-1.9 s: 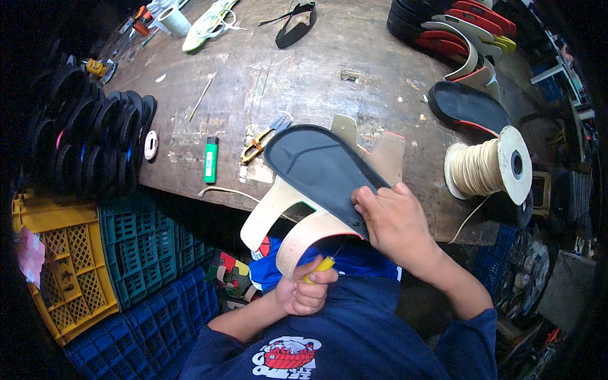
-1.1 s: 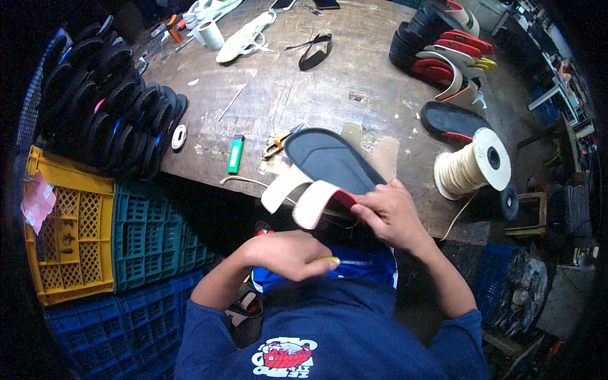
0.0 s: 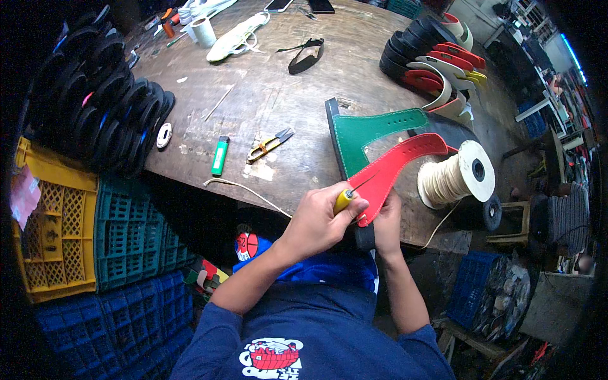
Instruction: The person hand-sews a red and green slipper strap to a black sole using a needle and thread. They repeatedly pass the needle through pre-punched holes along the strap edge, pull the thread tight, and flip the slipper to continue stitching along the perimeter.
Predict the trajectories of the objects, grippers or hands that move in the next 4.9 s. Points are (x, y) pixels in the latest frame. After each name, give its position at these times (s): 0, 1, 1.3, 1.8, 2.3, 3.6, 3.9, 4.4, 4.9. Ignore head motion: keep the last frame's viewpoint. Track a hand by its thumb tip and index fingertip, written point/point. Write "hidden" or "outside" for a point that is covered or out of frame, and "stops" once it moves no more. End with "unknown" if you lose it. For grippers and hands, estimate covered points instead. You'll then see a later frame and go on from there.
black-soled slipper with red and green straps: (366, 161) (363, 183) (361, 186) (346, 187) (356, 180) (358, 172) (359, 171) (355, 174) (310, 183)
yellow-handled sewing awl: (344, 199) (315, 239) (318, 234) (285, 224) (322, 234) (329, 206) (331, 207) (332, 217) (273, 250)
length of cream thread: (255, 195) (263, 207) (259, 207) (319, 231) (246, 198) (252, 203) (251, 203) (252, 199) (245, 201)
left hand: (363, 202)/(352, 207) (338, 239)/(335, 231) (340, 235)/(335, 224) (284, 211)/(296, 207) (343, 239)/(335, 225) (355, 209)/(348, 205) (358, 212)/(349, 207) (355, 223)/(350, 216) (295, 238)/(285, 232)
right hand: (358, 198)/(361, 184) (337, 227)/(346, 217) (333, 231)/(343, 222) (338, 230)/(336, 217) (352, 211)/(352, 205) (345, 195)/(352, 178) (342, 200)/(357, 174) (346, 195)/(355, 177) (333, 179)/(336, 179)

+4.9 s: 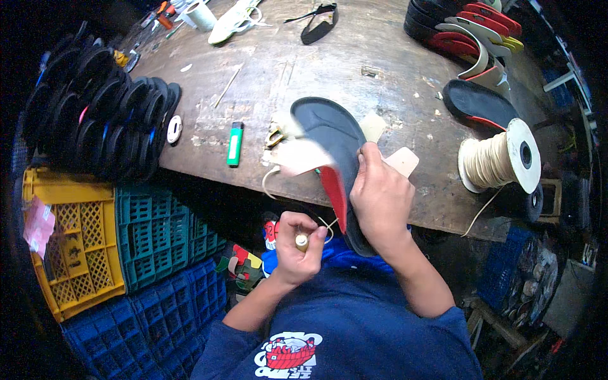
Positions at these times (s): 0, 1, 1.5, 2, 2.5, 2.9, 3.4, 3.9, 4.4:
black-soled slipper with red and green straps: (338, 166) (385, 161) (384, 166) (375, 171) (363, 171) (351, 178) (348, 185) (344, 186) (356, 184)
yellow-handled sewing awl: (301, 242) (387, 225) hidden hidden hidden hidden hidden hidden (336, 238)
length of cream thread: (268, 190) (373, 219) (404, 213) (397, 217) (382, 223) hidden hidden hidden hidden
left hand: (324, 228)/(313, 223) (358, 249)/(377, 225) (371, 233)/(399, 202) (358, 245)/(386, 213) (350, 246)/(372, 221) (341, 242)/(360, 223) (359, 253)/(380, 236) (346, 257)/(362, 237) (286, 220)/(289, 207)
right hand: (364, 161)/(367, 160) (415, 169)/(389, 177) (414, 171)/(388, 173) (407, 183)/(377, 178) (391, 199)/(372, 181) (383, 242)/(362, 188) (389, 256)/(349, 198) (386, 258)/(347, 198) (395, 222)/(388, 204)

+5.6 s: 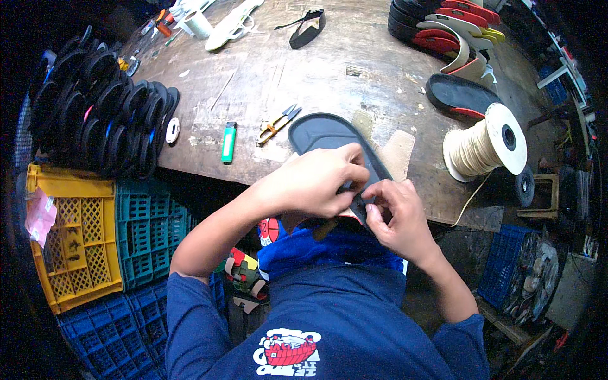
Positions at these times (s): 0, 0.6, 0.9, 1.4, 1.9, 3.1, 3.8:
black-soled slipper with red and green straps: (359, 166) (343, 172) (342, 173) (335, 181) (333, 181) (385, 142) (386, 140)
yellow-handled sewing awl: (325, 229) (325, 229) (324, 234) (323, 244) (322, 252) (352, 223) (365, 179)
length of cream thread: hidden hidden hidden hidden hidden (376, 200) (386, 193)
left hand: (347, 196)/(351, 189) (322, 249)/(312, 236) (348, 238)/(360, 230) (346, 251)/(352, 250) (331, 241)/(332, 260) (371, 241)/(363, 225) (387, 177)/(376, 177)
right hand: (371, 208)/(367, 198) (367, 214)/(361, 205) (377, 215)/(369, 205) (371, 203)/(369, 196) (368, 198)/(368, 192) (389, 178)/(383, 156) (392, 176)/(387, 162)

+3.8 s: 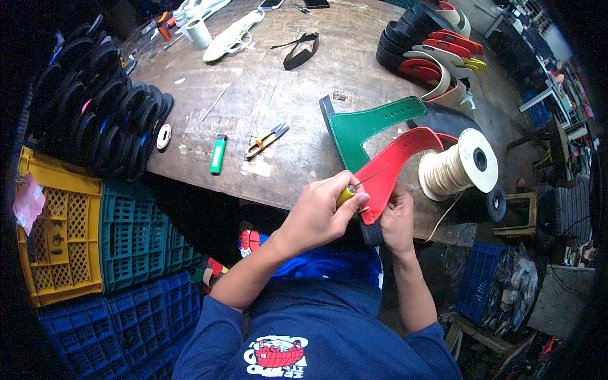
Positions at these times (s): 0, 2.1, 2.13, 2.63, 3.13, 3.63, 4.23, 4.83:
black-soled slipper with red and green straps: (366, 161) (355, 167) (352, 168) (362, 165) (366, 163) (367, 163) (368, 162) (363, 166)
yellow-handled sewing awl: (345, 196) (266, 258) (242, 249) (322, 226) (332, 191) (336, 194) (337, 195) (338, 200)
length of cream thread: (364, 209) (320, 220) (302, 211) (287, 181) (276, 174) (276, 172) (280, 173) (285, 171)
left hand: (365, 195)/(355, 194) (259, 206)/(276, 206) (225, 202)/(243, 188) (347, 224)/(338, 214) (360, 191)/(357, 189) (361, 192)/(361, 187) (367, 193)/(359, 192) (367, 202)/(362, 200)
right hand: (370, 194)/(366, 181) (366, 198)/(349, 215) (366, 197)/(349, 214) (378, 192)/(353, 207) (382, 204)/(372, 203) (354, 193)/(359, 180) (364, 177)/(366, 158) (370, 168)/(365, 154)

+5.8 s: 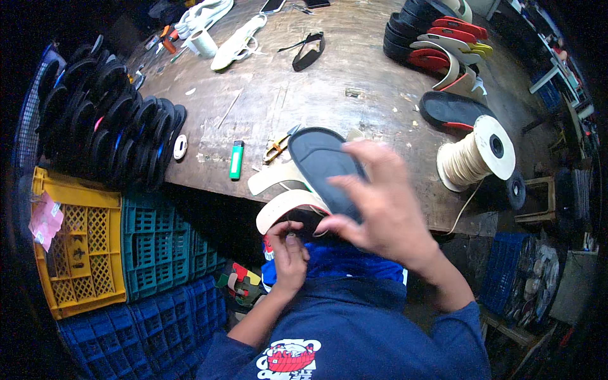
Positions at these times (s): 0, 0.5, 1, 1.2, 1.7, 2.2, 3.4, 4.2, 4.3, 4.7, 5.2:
black-soled slipper with red and green straps: (331, 179) (373, 169) (370, 175) (370, 175) (357, 180) (352, 184) (344, 199) (355, 192) (369, 203) (362, 192) (350, 190)
length of cream thread: (288, 217) (309, 206) (303, 198) (302, 196) (304, 198) (313, 208) (279, 179) stops
left hand: (295, 234)/(288, 222) (348, 244)/(363, 217) (354, 229)/(380, 201) (352, 230)/(379, 201) (349, 241)/(367, 211) (338, 245)/(356, 223) (367, 245)/(375, 232) (290, 184)/(297, 173) (352, 206)/(361, 194) (348, 208)/(350, 203) (303, 245)/(298, 236)
right hand: (333, 216)/(349, 175) (391, 173)/(368, 168) (393, 172)/(372, 187) (392, 174)/(371, 187) (379, 190)/(359, 171) (362, 216)/(354, 196) (377, 259)/(338, 202) (393, 221)/(390, 200) (397, 207)/(396, 187) (380, 212)/(376, 202) (372, 222)/(362, 212)

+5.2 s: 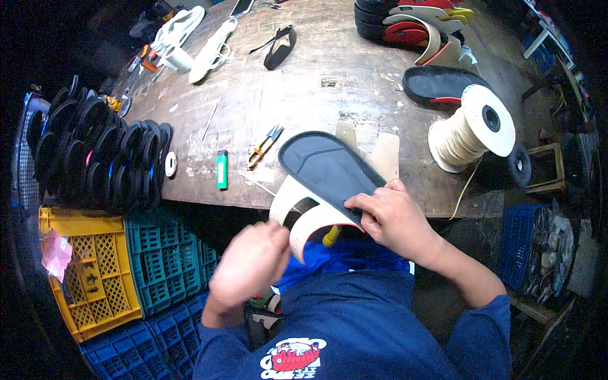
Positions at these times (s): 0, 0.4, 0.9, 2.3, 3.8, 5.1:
black-soled slipper with red and green straps: (337, 185) (340, 179) (335, 181) (342, 167) (368, 148) (370, 169)
yellow-handled sewing awl: (332, 236) hidden hidden (348, 270) (336, 216) (293, 220)
length of cream thread: (258, 184) (258, 184) (272, 204) (352, 215) (367, 200) (337, 215)
left hand: (296, 247)/(291, 238) (351, 235)/(355, 225) (353, 259)/(360, 257) (355, 283)/(337, 267) (358, 211)/(354, 206) (308, 212)/(314, 205)
right hand: (365, 215)/(353, 206) (378, 208)/(364, 200) (366, 192)/(360, 181) (365, 189)/(356, 166) (373, 182)/(370, 170) (369, 208)/(368, 197)

